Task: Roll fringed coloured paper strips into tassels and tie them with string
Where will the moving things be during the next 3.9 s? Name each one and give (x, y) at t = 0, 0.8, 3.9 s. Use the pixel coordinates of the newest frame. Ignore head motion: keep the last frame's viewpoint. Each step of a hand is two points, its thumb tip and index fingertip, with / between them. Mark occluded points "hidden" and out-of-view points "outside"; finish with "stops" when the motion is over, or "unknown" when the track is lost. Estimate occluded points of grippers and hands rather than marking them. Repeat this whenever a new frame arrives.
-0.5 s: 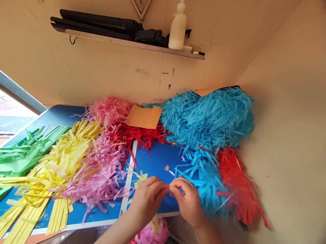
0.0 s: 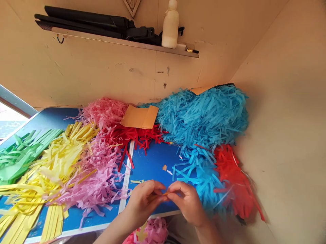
yellow paper tassel: (143, 232) (157, 236) (150, 219)
left hand: (167, 197)/(166, 192) (172, 200)/(177, 200) (157, 189)/(156, 187)
right hand: (168, 193)/(169, 196) (177, 196)/(175, 198) (165, 188)/(160, 194)

